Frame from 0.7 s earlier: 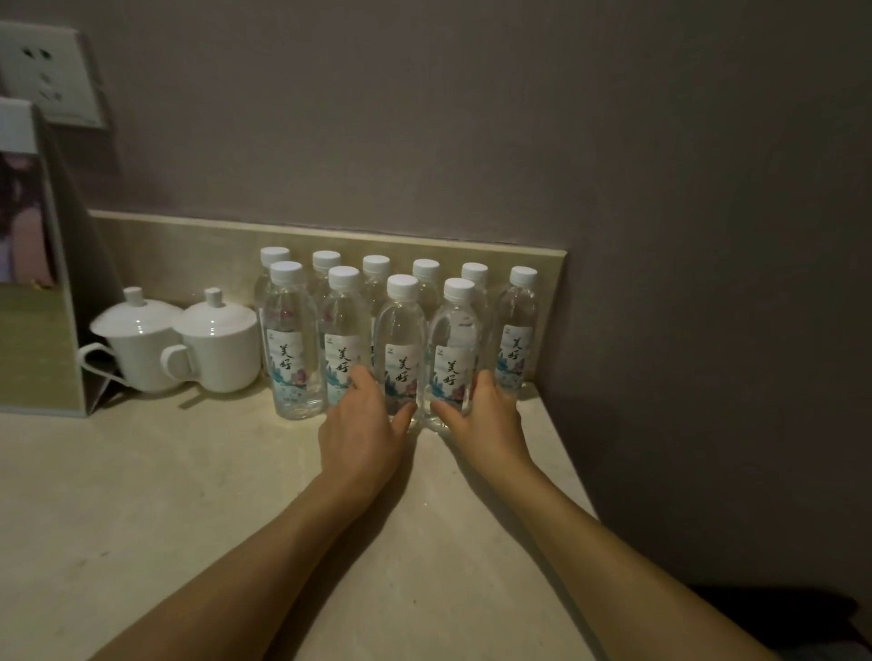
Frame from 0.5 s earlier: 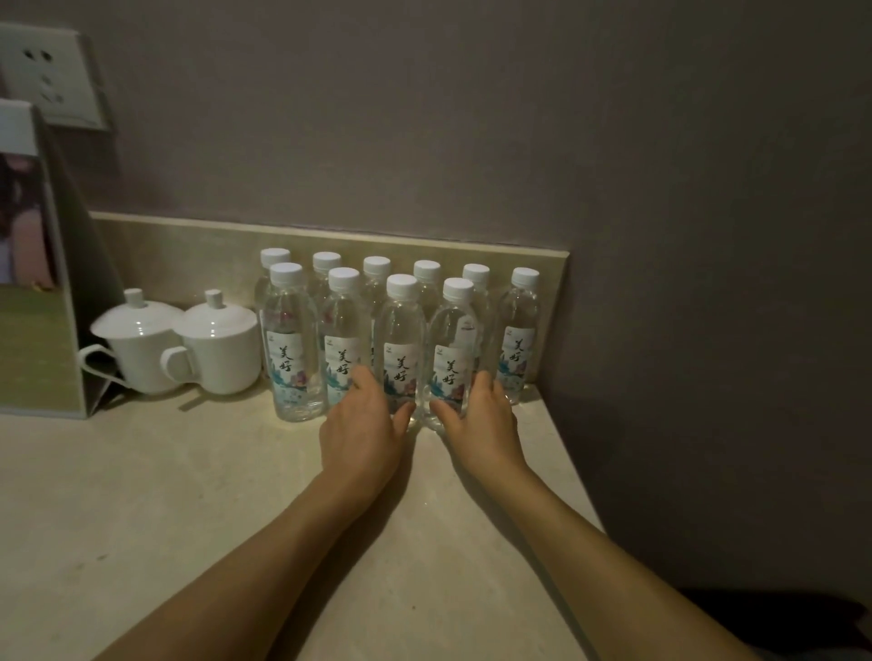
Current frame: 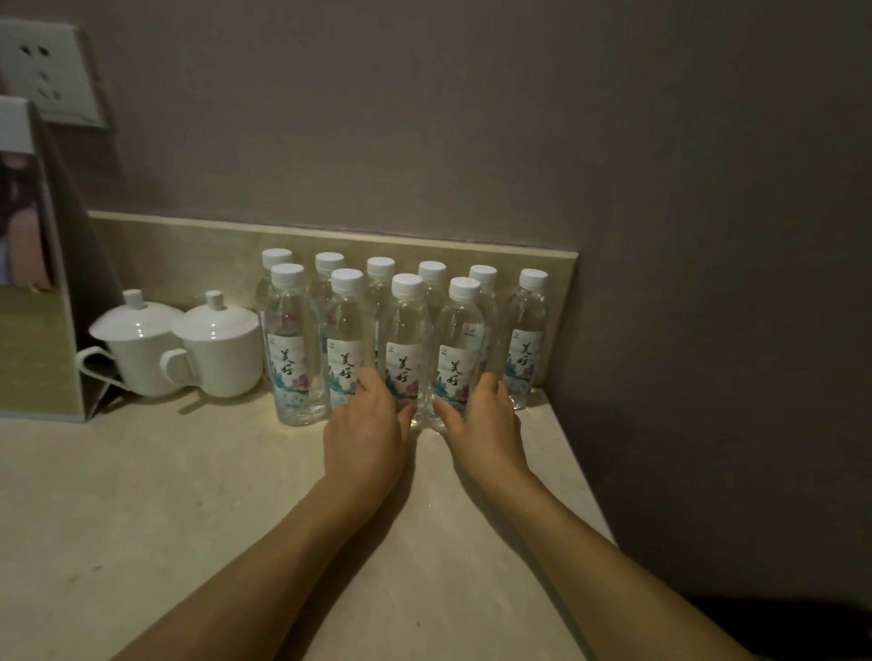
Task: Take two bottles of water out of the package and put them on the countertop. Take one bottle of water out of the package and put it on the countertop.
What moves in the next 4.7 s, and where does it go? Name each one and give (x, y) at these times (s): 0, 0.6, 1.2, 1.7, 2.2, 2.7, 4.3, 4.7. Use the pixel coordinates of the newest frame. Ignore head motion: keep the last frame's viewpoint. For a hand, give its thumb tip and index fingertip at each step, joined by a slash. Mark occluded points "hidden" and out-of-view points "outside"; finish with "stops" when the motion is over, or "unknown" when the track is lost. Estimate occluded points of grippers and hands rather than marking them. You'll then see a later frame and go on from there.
left hand: (413, 397)/(378, 378) (415, 400)/(389, 377) (412, 397)/(387, 383) (405, 395)/(390, 386) (415, 398)/(395, 400) (609, 386)/(605, 426) outside outside
right hand: (437, 395)/(473, 377) (436, 395)/(468, 377) (434, 395)/(467, 381) (440, 397)/(467, 392) (438, 402)/(471, 390) (663, 386)/(658, 404) outside outside

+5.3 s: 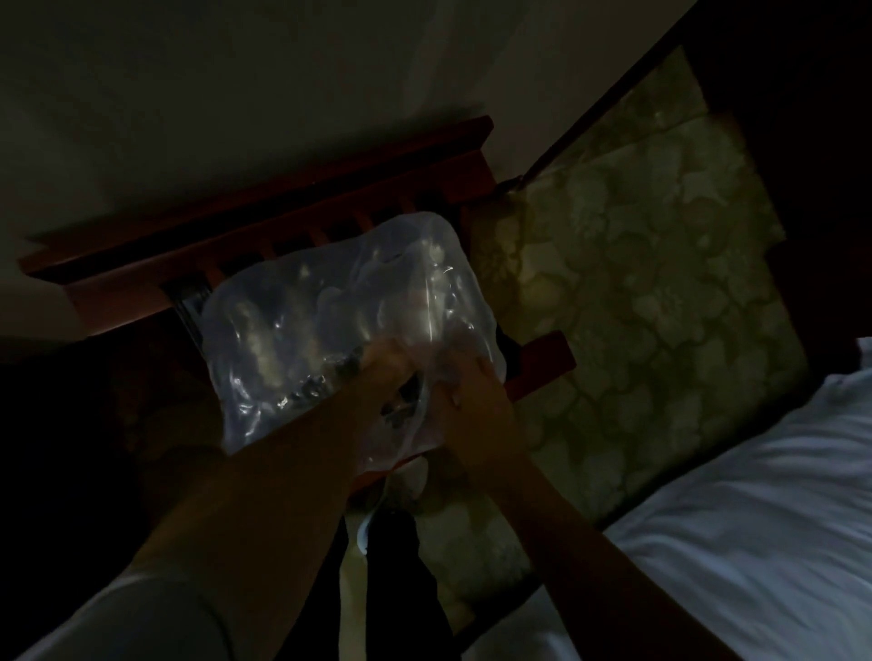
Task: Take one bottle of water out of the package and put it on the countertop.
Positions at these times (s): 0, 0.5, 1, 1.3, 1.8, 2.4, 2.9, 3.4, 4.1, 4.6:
clear water bottle with white cap: hidden (395, 381) (346, 436) (351, 394) hidden hidden hidden hidden hidden hidden
left hand: (422, 354)/(419, 360) (384, 348)/(382, 366) (345, 414)/(361, 432) (352, 435)/(367, 445) unknown
right hand: (439, 372)/(441, 352) (425, 399)/(428, 373) (416, 386)/(415, 407) (304, 371)/(340, 379) unknown

